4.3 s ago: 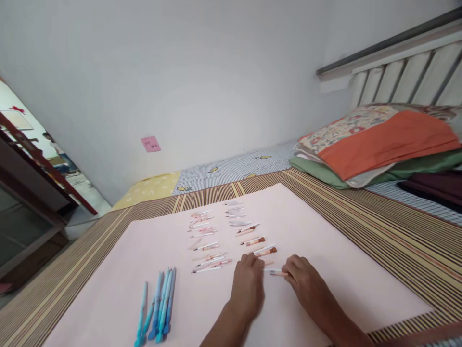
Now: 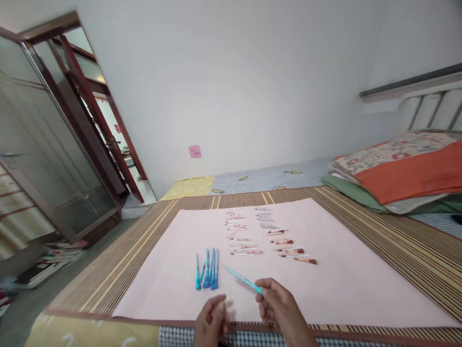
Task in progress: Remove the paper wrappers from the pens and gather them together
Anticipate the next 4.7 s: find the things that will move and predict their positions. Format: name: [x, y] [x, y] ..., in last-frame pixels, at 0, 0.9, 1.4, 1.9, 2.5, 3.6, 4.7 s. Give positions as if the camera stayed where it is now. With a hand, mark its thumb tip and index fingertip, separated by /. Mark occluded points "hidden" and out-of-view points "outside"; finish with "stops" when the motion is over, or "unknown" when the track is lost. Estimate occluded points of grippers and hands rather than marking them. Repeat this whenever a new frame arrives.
turquoise pen: [244, 280] [250, 302] [251, 299] [251, 292] [253, 290] [262, 258] [272, 267]
right hand: [259, 286]/[255, 286] [259, 309]/[255, 330] [260, 305]/[261, 327] [260, 302]/[264, 321] [259, 298]/[256, 313] [267, 260]/[268, 269] [266, 264]/[267, 272]

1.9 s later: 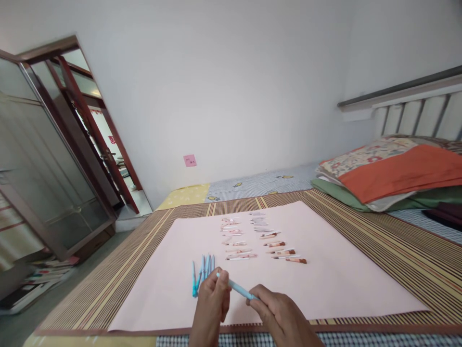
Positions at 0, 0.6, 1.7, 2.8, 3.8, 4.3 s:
turquoise pen: [242, 290] [244, 289] [256, 261] [265, 269] [241, 258] [240, 255]
white pen refill: hidden hidden [256, 261] [250, 263] [256, 257] [253, 250]
left hand: [228, 272]/[227, 288] [230, 268]/[235, 281] [245, 250]/[245, 260] [234, 249]/[236, 260] [243, 253]/[244, 260] [241, 255]/[241, 258]
right hand: [250, 298]/[254, 317] [249, 295]/[248, 310] [260, 262]/[261, 272] [259, 267]/[260, 275] [268, 255]/[268, 263] [267, 249]/[267, 257]

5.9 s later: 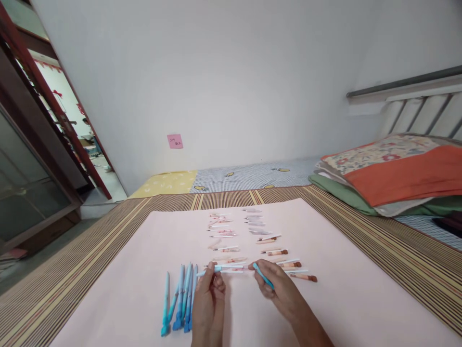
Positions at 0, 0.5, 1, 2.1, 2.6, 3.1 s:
turquoise pen: [262, 275] [264, 276] [261, 271] [247, 273] [238, 278] [238, 277]
white pen refill: [235, 268] [241, 272] [244, 274] [243, 277] [232, 281] [230, 280]
left hand: [215, 263]/[213, 271] [222, 268]/[222, 272] [226, 269]/[226, 273] [230, 271]/[233, 270] [243, 272]/[240, 279] [246, 274]/[246, 281]
right hand: [257, 261]/[253, 272] [259, 266]/[258, 273] [260, 259]/[254, 265] [255, 277]/[263, 286] [251, 283]/[248, 286] [248, 281]/[241, 281]

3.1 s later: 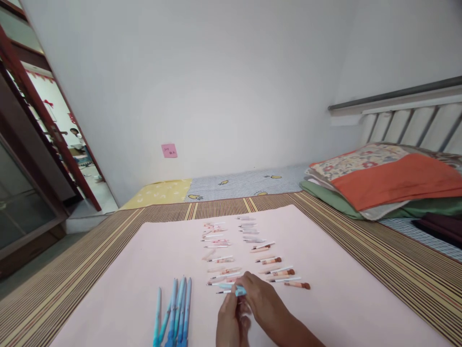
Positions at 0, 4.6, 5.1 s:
turquoise pen: [233, 288] [274, 219] [274, 219]
blue pen: [188, 310] [188, 310] [194, 319]
white pen refill: [225, 292] [247, 220] [247, 220]
right hand: [243, 292]/[237, 293] outside/[181, 329] [213, 328]/[207, 309]

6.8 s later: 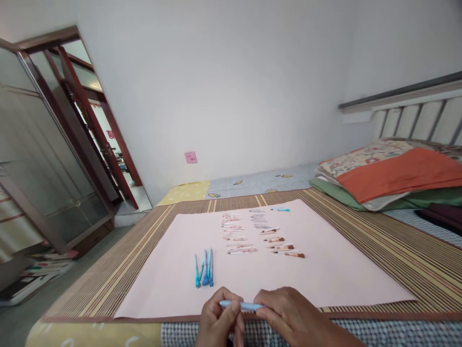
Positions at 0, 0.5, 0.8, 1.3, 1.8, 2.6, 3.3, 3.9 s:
blue pen: [247, 306] [248, 283] [252, 253] [268, 235] [264, 230] [276, 220] [267, 224] [253, 231]
white pen refill: hidden hidden hidden [253, 236] [254, 232] [261, 225] [255, 231] [252, 235]
left hand: [236, 297]/[240, 308] [231, 267]/[237, 287] [240, 241]/[250, 248] [242, 229]/[244, 239] [242, 230]/[246, 234] [243, 230]/[246, 231] [246, 230]/[248, 230] [248, 230]/[251, 232]
right hand: [257, 307]/[259, 326] [258, 283]/[263, 301] [258, 253]/[259, 265] [265, 236]/[267, 241] [257, 228]/[264, 235] [270, 217]/[274, 226] [262, 224]/[264, 232] [256, 232]/[252, 232]

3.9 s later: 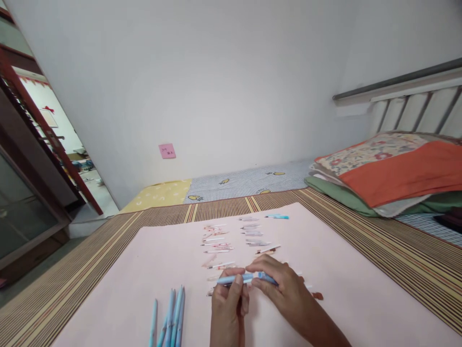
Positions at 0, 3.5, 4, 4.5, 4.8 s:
blue pen: [249, 278] [290, 229] stops
blue pen: [180, 317] [180, 317] [195, 307] outside outside
right hand: [253, 277]/[245, 274] outside/[178, 329] [196, 338]/[195, 327] outside outside

